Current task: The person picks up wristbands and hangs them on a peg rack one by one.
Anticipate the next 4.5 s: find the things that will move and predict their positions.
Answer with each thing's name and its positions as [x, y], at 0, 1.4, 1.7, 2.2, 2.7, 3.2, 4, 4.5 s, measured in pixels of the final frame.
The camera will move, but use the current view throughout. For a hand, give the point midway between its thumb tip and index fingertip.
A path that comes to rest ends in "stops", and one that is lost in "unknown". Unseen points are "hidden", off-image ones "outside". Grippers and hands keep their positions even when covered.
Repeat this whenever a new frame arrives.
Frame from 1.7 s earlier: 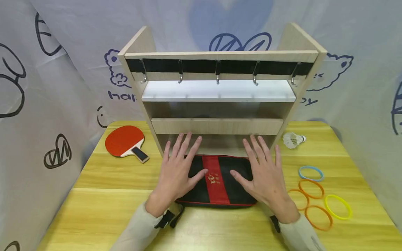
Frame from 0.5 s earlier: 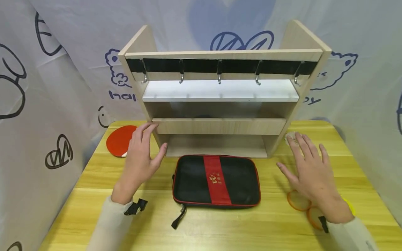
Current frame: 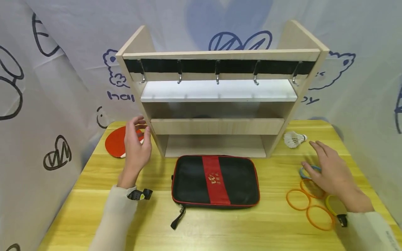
light blue wristband: [310, 172] [312, 170] [307, 162] [302, 146] [293, 126] [302, 86] [290, 94] [290, 94]
right hand: [298, 151] [313, 161] [310, 156] [308, 145] [303, 131] [308, 101] [282, 121] [285, 138]

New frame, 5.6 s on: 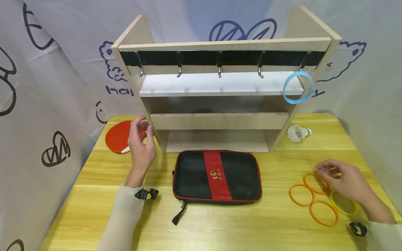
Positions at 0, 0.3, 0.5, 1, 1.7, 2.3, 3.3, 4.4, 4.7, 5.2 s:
orange wristband: [317, 184] [317, 184] [316, 184] [316, 183] [305, 168] [288, 155] [267, 115] [258, 88] stops
right hand: [309, 169] [312, 175] [313, 177] [312, 175] [305, 159] [294, 153] [279, 121] [264, 101] [267, 105] [278, 123]

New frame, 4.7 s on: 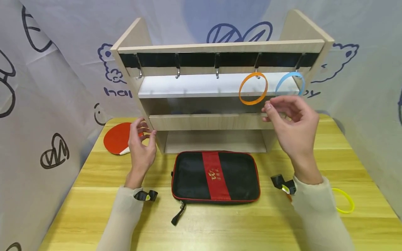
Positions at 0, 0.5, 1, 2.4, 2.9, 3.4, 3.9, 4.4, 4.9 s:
orange wristband: [290, 197] [290, 197] [290, 197] [290, 197] [299, 194] [288, 183] [271, 160] [256, 142] [240, 119]
right hand: [263, 106] [275, 123] [294, 139] [293, 179] [296, 184] [288, 173] [277, 161] [267, 148] [254, 128]

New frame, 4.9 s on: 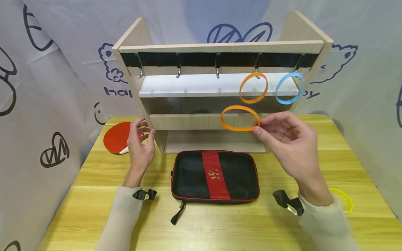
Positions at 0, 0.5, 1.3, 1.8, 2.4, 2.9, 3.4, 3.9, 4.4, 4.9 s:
orange wristband: [240, 119] [223, 88] [217, 88] stops
orange wristband: [320, 210] [320, 210] [320, 210] [320, 210] [320, 210] [320, 210] [320, 210] [320, 210] [318, 208] [297, 194]
right hand: [254, 128] [237, 102] [229, 112] [245, 135] [273, 148] [287, 158] [294, 173] [300, 193] [303, 196] [292, 184]

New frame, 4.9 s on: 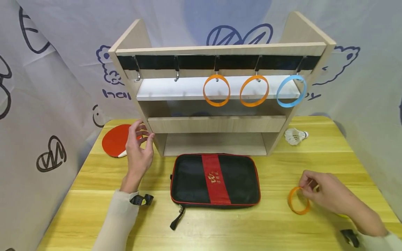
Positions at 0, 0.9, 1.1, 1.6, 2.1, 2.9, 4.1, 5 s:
orange wristband: [299, 200] [246, 175] [238, 170] [213, 144] [194, 110] [187, 91] [180, 90] [180, 90]
right hand: [294, 187] [253, 173] [244, 169] [224, 149] [209, 122] [198, 107] [261, 139] [295, 164]

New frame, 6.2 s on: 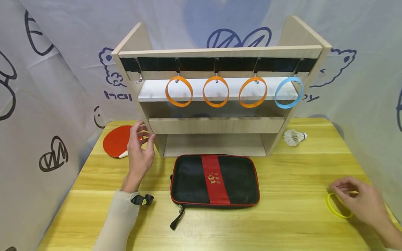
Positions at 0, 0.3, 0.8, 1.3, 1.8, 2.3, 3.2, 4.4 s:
yellow wristband: [340, 205] [340, 205] [340, 205] [317, 196] [293, 184] [277, 177] [251, 160] [214, 146]
right hand: [323, 184] [325, 187] [327, 191] [314, 184] [295, 175] [280, 170] [258, 155] [225, 145]

